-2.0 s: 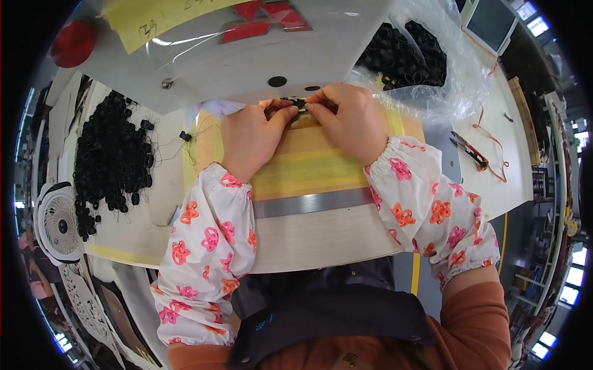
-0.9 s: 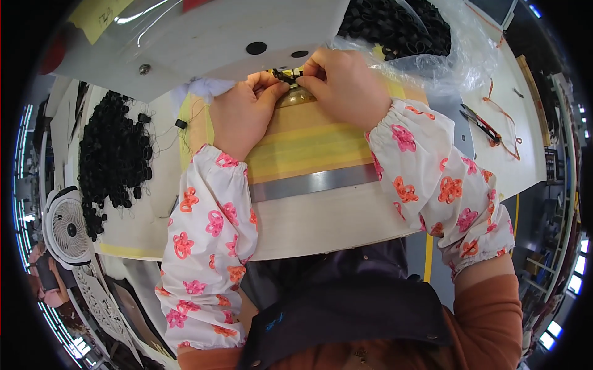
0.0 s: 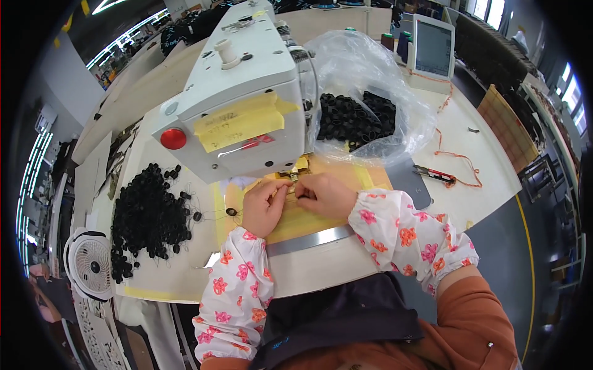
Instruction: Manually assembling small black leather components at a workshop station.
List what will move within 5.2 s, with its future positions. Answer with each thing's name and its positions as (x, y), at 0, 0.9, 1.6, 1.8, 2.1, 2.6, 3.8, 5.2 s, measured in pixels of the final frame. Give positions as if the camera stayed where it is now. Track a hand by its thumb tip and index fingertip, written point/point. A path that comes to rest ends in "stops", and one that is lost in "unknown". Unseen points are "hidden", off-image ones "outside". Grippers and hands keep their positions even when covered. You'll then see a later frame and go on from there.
small black leather loop: hidden (294, 181) (297, 177) (298, 177) (299, 175) (294, 175) (249, 193) (249, 193)
left hand: (290, 191)/(292, 184) (294, 186)/(291, 182) (291, 182)/(286, 184) (292, 180)/(290, 182) (293, 180)/(287, 183) (288, 180)/(286, 184) (292, 186)/(285, 177) (284, 183)/(279, 182)
right hand: (300, 203)/(302, 196) (301, 182)/(304, 177) (306, 175)/(308, 172) (307, 176)/(309, 172) (307, 175)/(309, 172) (305, 174)/(309, 171) (360, 127)/(361, 116) (333, 136)/(336, 117)

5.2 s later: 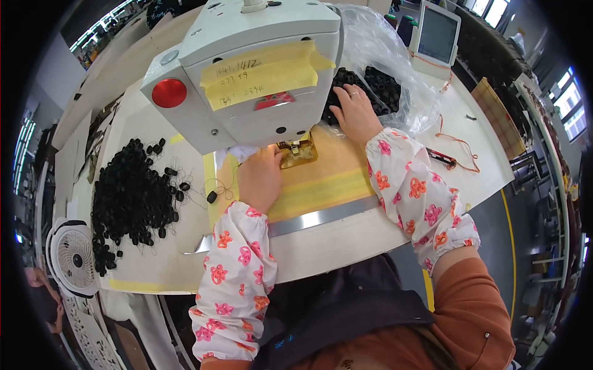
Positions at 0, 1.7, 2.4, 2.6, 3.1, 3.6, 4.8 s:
small black leather loop: hidden hidden (296, 148) (295, 147) (295, 147) (292, 149) (228, 182)
left hand: (280, 155)/(275, 154) (295, 167)/(291, 167) (292, 153)/(285, 153) (291, 152)/(285, 152) (289, 150)/(282, 152) (286, 155)/(277, 158) (305, 175)/(310, 168)
right hand: (333, 107)/(337, 88) (301, 172)/(301, 160) (305, 150)/(307, 146) (305, 147)/(305, 142) (304, 146)/(306, 142) (303, 150)/(306, 145) (303, 156)/(308, 152)

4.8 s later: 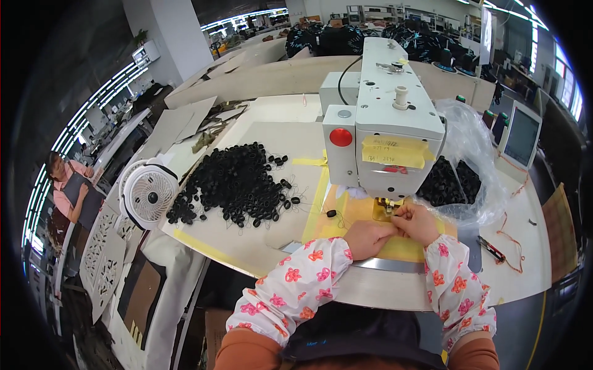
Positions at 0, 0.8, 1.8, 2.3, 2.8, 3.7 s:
small black leather loop: hidden (387, 218) (395, 210) (396, 210) (394, 210) (378, 220)
left hand: (388, 235)/(394, 231) (381, 225)/(383, 217) (387, 213)/(381, 213) (388, 212)/(372, 219) (384, 211)/(373, 213) (369, 220)/(356, 225)
right hand: (392, 221)/(396, 219) (388, 222)/(392, 219) (401, 215)/(402, 214) (402, 214)/(406, 213) (397, 213)/(402, 212) (403, 210)/(408, 209)

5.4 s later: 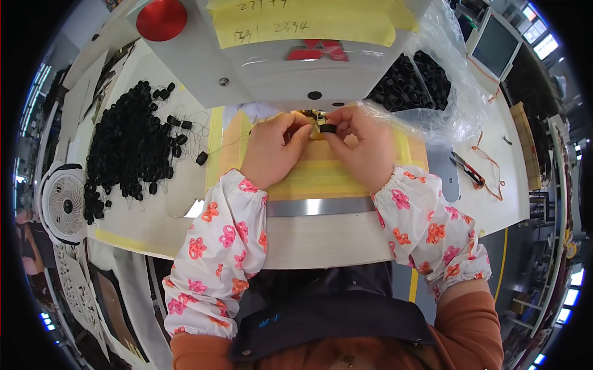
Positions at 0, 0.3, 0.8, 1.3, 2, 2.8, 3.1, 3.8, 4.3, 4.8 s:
small black leather loop: (328, 129) hidden hidden hidden (318, 124) (319, 120) (321, 120) (315, 120) (227, 134) (227, 134)
left hand: (308, 126)/(303, 127) (334, 148)/(323, 140) (324, 139)/(314, 135) (327, 141)/(318, 138) (312, 128)/(305, 124) (311, 120)/(299, 121) (313, 123)/(296, 125) (307, 122)/(290, 127) (313, 164)/(319, 153) (304, 130)/(299, 137)
right hand: (330, 134)/(332, 117) (335, 150)/(323, 135) (326, 141)/(318, 128) (330, 145)/(329, 139) (330, 129)/(333, 123) (330, 122)/(334, 117) (331, 123)/(336, 116) (325, 121)/(331, 119) (314, 134)/(324, 131) (307, 174)/(307, 168)

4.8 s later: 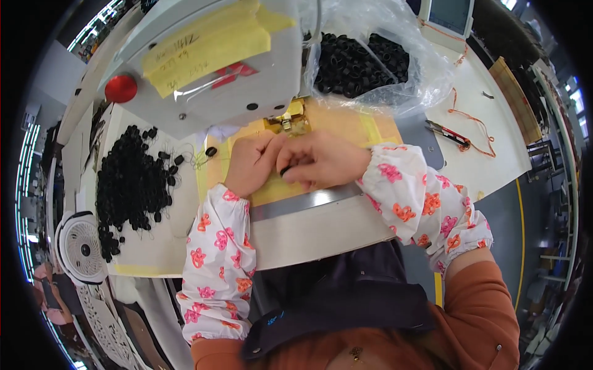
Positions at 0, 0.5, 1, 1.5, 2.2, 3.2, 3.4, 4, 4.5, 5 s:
small black leather loop: (211, 152) (211, 152) (211, 152) (211, 152) (211, 152) (211, 152) (203, 158) stops
small black leather loop: (284, 171) (284, 137) (289, 126) (290, 127) (287, 129) (273, 144) (221, 157) stops
left hand: (279, 135)/(277, 142) (284, 143)/(280, 135) (285, 130)/(279, 132) (288, 133)/(278, 136) (286, 133)/(277, 133) (268, 148)/(254, 157) (217, 160)/(211, 175) (274, 136)/(266, 131) (216, 144)/(212, 136) (288, 134)/(271, 130)
right hand: (288, 174)/(288, 169) (293, 137)/(300, 133) (301, 125)/(304, 121) (305, 125)/(309, 123) (304, 126)/(309, 124) (298, 120)/(306, 117) (314, 94)/(321, 92) (332, 95)/(325, 87) (322, 119)/(317, 114) (304, 131)/(304, 120)

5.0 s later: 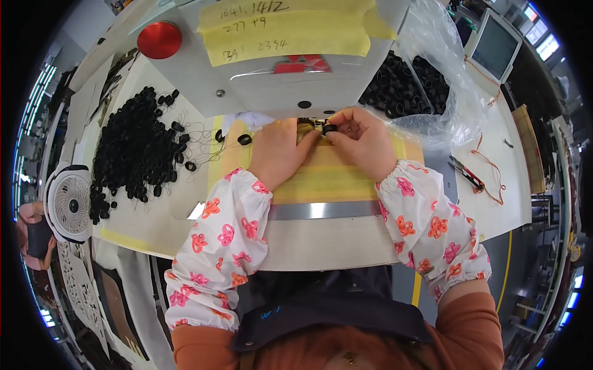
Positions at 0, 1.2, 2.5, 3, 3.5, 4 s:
small black leather loop: (329, 129) hidden (317, 129) stops
left hand: (312, 133)/(295, 125) (327, 157)/(317, 151) (311, 135)/(305, 132) (310, 132)/(301, 129) (306, 131)/(298, 130) (305, 130)/(294, 131)
right hand: (329, 135)/(332, 124) (333, 157)/(318, 142) (328, 134)/(330, 127) (333, 129)/(335, 127) (327, 128)/(331, 123) (327, 129)/(334, 126)

